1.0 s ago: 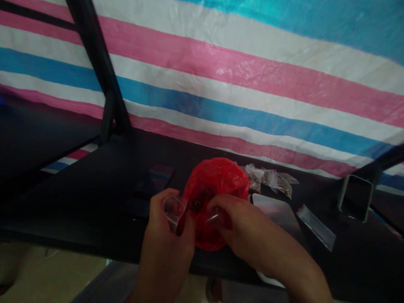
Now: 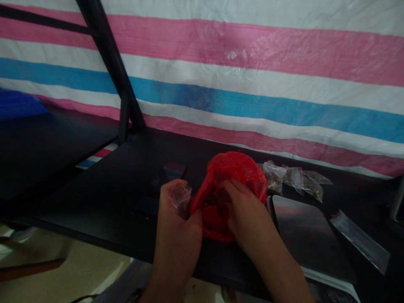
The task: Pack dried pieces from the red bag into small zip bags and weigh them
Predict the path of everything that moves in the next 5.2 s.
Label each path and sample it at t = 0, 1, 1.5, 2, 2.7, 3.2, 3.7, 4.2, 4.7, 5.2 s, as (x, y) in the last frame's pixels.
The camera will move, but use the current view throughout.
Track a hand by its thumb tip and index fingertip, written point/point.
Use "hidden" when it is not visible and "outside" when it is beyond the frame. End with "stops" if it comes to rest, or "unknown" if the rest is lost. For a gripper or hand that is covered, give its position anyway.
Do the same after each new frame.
red plastic bag: (229, 192) (244, 198) (238, 203) (238, 203) (240, 200) (246, 198) (245, 199) (249, 198) (251, 199) (253, 200)
small clear plastic cup: (227, 198) (230, 190) (233, 190) (232, 179) (234, 198) (228, 198) (230, 195) (239, 197) stops
small zip bag for dried pieces: (180, 199) (202, 198) (213, 198) (195, 196) (195, 202) (196, 197) (192, 191) (193, 189) (195, 188) (198, 187)
left hand: (199, 208)/(185, 185) (217, 204)/(206, 182) (222, 199)/(218, 184) (210, 194)/(201, 187) (207, 206)/(201, 194) (214, 207)/(202, 189) (209, 201)/(197, 186) (207, 202)/(199, 184) unknown
right hand: (236, 210)/(214, 192) (233, 200)/(226, 185) (241, 196)/(225, 180) (241, 190)/(223, 178) (245, 209)/(225, 195) (240, 211)/(222, 191) (235, 207)/(222, 191) (244, 207)/(232, 190) (244, 208)/(228, 187) (241, 205)/(228, 186)

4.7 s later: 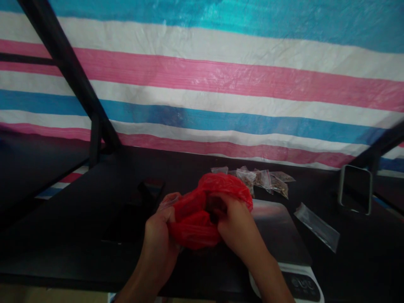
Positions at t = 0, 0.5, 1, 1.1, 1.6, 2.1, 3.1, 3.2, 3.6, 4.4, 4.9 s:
red plastic bag: (208, 208) (211, 209) (196, 203) (196, 203) (196, 203) (196, 203) (210, 204) stops
small clear plastic cup: (216, 205) (216, 205) (212, 201) (211, 199) (204, 206) (210, 189) (214, 204) (217, 205) (215, 204) (210, 207) (210, 208)
small zip bag for dried pieces: (166, 205) (169, 204) (153, 207) (152, 212) (195, 208) (161, 209) (175, 205) (172, 206) (161, 206) (169, 205) (166, 205)
right hand: (220, 215)/(204, 198) (216, 214)/(203, 197) (216, 211)/(208, 195) (216, 207)/(208, 191) (215, 210)/(191, 199) (217, 195)/(203, 180) (225, 212)/(208, 200) (226, 213)/(210, 201) (220, 215)/(207, 199) (213, 217)/(201, 203) (215, 219)/(202, 205)

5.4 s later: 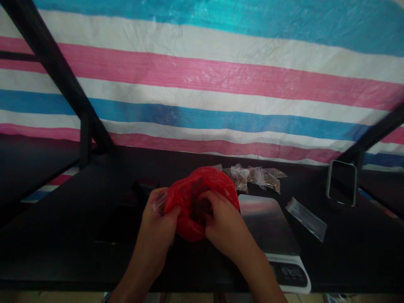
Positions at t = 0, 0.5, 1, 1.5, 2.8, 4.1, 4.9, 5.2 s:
red plastic bag: (199, 200) (198, 200) (196, 197) (188, 193) (188, 193) (200, 199) (206, 196) (206, 193)
small clear plastic cup: (203, 206) (201, 205) (204, 197) (197, 208) (217, 191) (209, 204) (209, 201) (201, 200)
small zip bag for dried pieces: (160, 205) (157, 200) (160, 201) (142, 227) (170, 209) (166, 207) (172, 205) (187, 208)
left hand: (182, 204)/(175, 192) (178, 201)/(168, 189) (179, 200)/(168, 191) (166, 200)/(140, 197) (183, 197)/(179, 198) (181, 206)/(174, 198) (184, 204)/(178, 201) (198, 204)/(195, 205)
right hand: (209, 219)/(196, 206) (206, 215)/(195, 201) (200, 204)/(199, 191) (198, 219)/(189, 209) (221, 196)/(205, 184) (216, 215)/(204, 202) (216, 211)/(205, 198) (209, 208)/(193, 197)

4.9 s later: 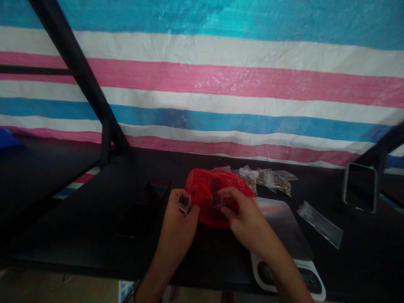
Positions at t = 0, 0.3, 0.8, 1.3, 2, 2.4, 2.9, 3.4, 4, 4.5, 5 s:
red plastic bag: (217, 196) (216, 193) (216, 193) (216, 193) (216, 193) (216, 193) (216, 193) (216, 193) (218, 196) (218, 197) (203, 206)
small clear plastic cup: (218, 201) (211, 200) (213, 189) (217, 198) (218, 204) (219, 207) stops
small zip bag for dried pieces: (184, 204) (198, 207) (194, 207) (168, 216) (287, 220) (285, 219) (281, 227) (280, 227) (279, 227) (281, 222) (228, 205)
left hand: (196, 203)/(190, 200) (209, 204)/(206, 205) (208, 202)/(205, 201) (186, 195)/(178, 197) (249, 210)/(256, 210) (213, 195)/(210, 192) (197, 196)/(187, 184) (198, 194)/(186, 186) (206, 194)/(191, 186) (195, 203)/(187, 187) (194, 218)/(180, 197)
right hand: (226, 211)/(215, 198) (219, 208)/(205, 196) (223, 196)/(207, 185) (211, 205)/(204, 190) (295, 207)/(289, 207) (298, 209)/(291, 209) (291, 210)/(286, 202) (320, 198)/(314, 198) (285, 204)/(278, 201) (289, 202)/(288, 206) (225, 182)/(224, 184)

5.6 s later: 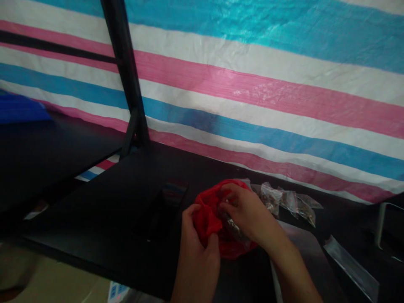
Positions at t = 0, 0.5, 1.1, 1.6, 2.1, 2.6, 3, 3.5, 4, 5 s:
red plastic bag: (220, 217) (224, 221) (231, 222) (229, 221) (230, 221) (227, 215) stops
small zip bag for dried pieces: (234, 226) (233, 219) (244, 227) (246, 227) (249, 227) (250, 228) (250, 231) (270, 234) (313, 262) (313, 262)
left hand: (212, 231)/(200, 207) (212, 231)/(201, 208) (220, 236)/(209, 210) (219, 234)/(208, 209) (219, 235)/(210, 209) (239, 255)/(237, 240) (243, 232)/(240, 227) (250, 237)/(246, 222) (274, 261)/(276, 260) (289, 271)/(295, 275)
right hand: (226, 203)/(216, 194) (233, 201)/(222, 203) (234, 202)/(225, 202) unknown

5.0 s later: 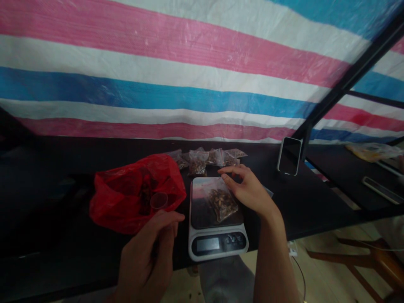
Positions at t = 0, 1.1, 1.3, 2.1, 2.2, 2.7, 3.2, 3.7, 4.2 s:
small zip bag for dried pieces: (220, 202) (209, 188) (191, 196) (173, 193) (168, 196) (165, 199) (214, 164) (225, 166) (225, 166)
empty clear zip bag: (268, 192) (268, 192) (268, 192) (268, 192) (268, 192) (268, 192) (262, 191) (255, 191) (247, 190)
right hand: (222, 175)/(216, 173) (216, 166)/(221, 177) (196, 167)/(199, 176) (178, 174)/(182, 171) (170, 174)/(175, 172) (153, 184)/(158, 179) (216, 148)/(225, 148) (255, 176)/(256, 172) (245, 177)/(245, 180)

